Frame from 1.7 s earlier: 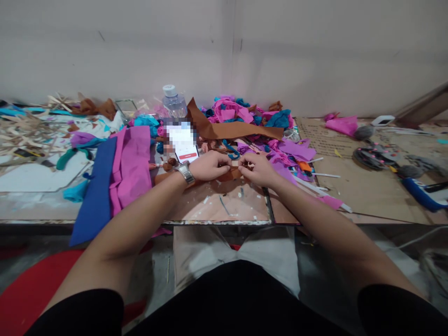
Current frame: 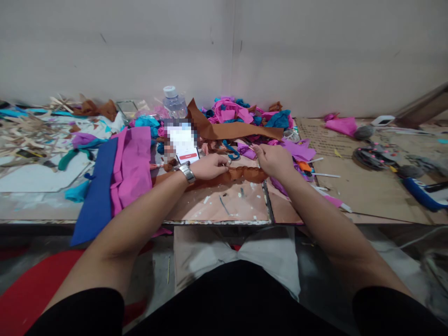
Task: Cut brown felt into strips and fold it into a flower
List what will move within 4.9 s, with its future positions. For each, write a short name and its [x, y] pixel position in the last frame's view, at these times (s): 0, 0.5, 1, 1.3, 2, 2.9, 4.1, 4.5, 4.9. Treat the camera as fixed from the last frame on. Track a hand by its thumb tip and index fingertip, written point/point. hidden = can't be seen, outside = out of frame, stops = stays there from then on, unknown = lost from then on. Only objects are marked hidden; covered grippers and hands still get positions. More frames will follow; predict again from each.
narrow brown felt strip: [234, 174] [232, 178] [229, 181] [226, 181] [225, 178] [226, 178] [228, 175] stops
left hand: [227, 169]/[225, 173] [230, 170]/[229, 175] [233, 175]/[227, 179] [231, 176]/[226, 180] [232, 169]/[226, 175] stops
right hand: [254, 146]/[259, 156] [236, 169]/[235, 170] [234, 171]/[231, 170] [233, 173]/[229, 171] [234, 172]/[230, 172] [234, 171]/[231, 170] [235, 170]/[234, 170] stops

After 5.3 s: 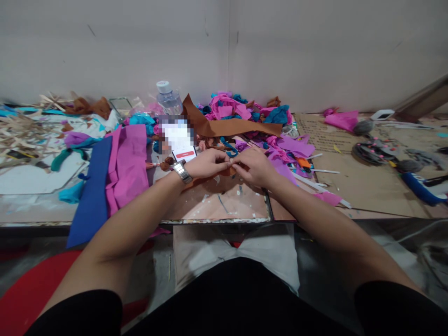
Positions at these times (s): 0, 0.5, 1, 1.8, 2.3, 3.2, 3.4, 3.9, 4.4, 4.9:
narrow brown felt strip: [228, 171] [232, 170] [233, 170] [234, 168] [234, 167] [235, 170] [233, 170] [231, 164] stops
left hand: [233, 166]/[227, 171] [233, 164]/[230, 167] [232, 164]/[231, 167] [233, 165]/[233, 167] [232, 163]/[232, 165] [232, 170]/[232, 171] [230, 167]/[230, 167] [223, 163]/[220, 166] [215, 157]/[220, 158] [214, 165]/[219, 162]
right hand: [234, 166]/[232, 166] [236, 165]/[235, 166] [236, 164]/[235, 165] [238, 165]/[237, 166] [237, 162]/[236, 165] [239, 169]/[239, 170] [239, 166]/[239, 168] [248, 158]/[248, 158] [255, 153]/[256, 154] [249, 158]/[248, 159]

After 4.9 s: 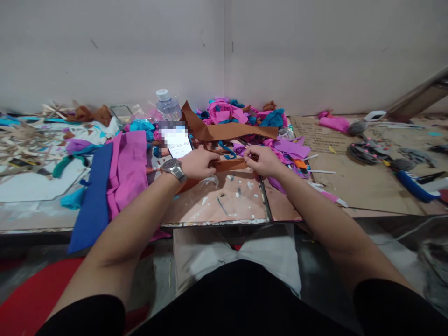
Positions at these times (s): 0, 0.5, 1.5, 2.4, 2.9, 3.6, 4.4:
narrow brown felt strip: [227, 165] [232, 175] [220, 176] [222, 169] [219, 179] [221, 184] [221, 183]
left hand: [213, 168]/[218, 165] [231, 169]/[226, 175] [223, 177]/[213, 174] [209, 168]/[225, 163] [227, 171]/[226, 174] [229, 175]/[223, 179] [228, 177]/[221, 180]
right hand: [247, 160]/[246, 161] [238, 171]/[237, 172] [250, 160]/[250, 161] [258, 151]/[258, 152] [245, 164]/[245, 166] [234, 174]/[233, 176] [233, 174]/[228, 174]

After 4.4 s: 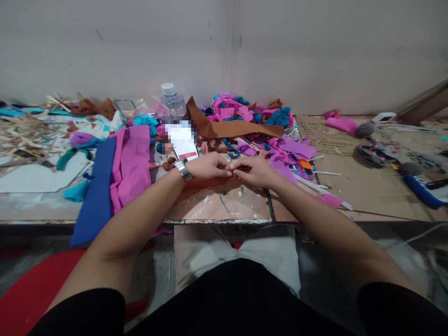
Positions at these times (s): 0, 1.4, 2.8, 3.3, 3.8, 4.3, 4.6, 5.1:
narrow brown felt strip: [224, 181] [221, 179] [223, 179] [231, 175] [235, 173] stops
left hand: [232, 175]/[224, 179] [234, 170]/[226, 175] [231, 170]/[225, 175] [232, 170]/[229, 172] [234, 167]/[232, 170] [236, 166]/[236, 168] [234, 166]/[236, 166] [235, 168]/[235, 170]
right hand: [237, 173]/[231, 172] [235, 172]/[230, 168] [235, 171]/[231, 171] [234, 169]/[234, 170] [236, 167]/[235, 169] [240, 165]/[240, 168] stops

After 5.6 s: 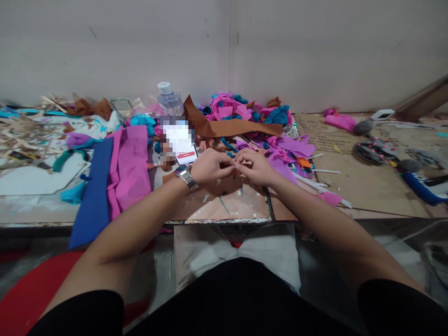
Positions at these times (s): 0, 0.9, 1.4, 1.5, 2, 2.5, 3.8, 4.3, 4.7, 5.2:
narrow brown felt strip: [235, 172] [236, 171] [239, 166] [239, 165] [236, 160] [237, 160] [240, 165] [234, 175] [230, 177] [230, 178]
left hand: [235, 168]/[233, 171] [234, 168]/[233, 171] [230, 168]/[228, 171] [229, 168]/[227, 170] [225, 162]/[223, 165] [228, 163]/[225, 167] [230, 165]/[225, 169] [233, 170]/[230, 173] stops
right hand: [238, 167]/[239, 169] [239, 168]/[238, 169] [250, 148]/[241, 159] [252, 146]/[243, 158] [240, 165]/[239, 155] [248, 155]/[248, 150] [261, 154]/[255, 157] [234, 169]/[233, 171] [234, 170]/[231, 170] [236, 170]/[235, 173]

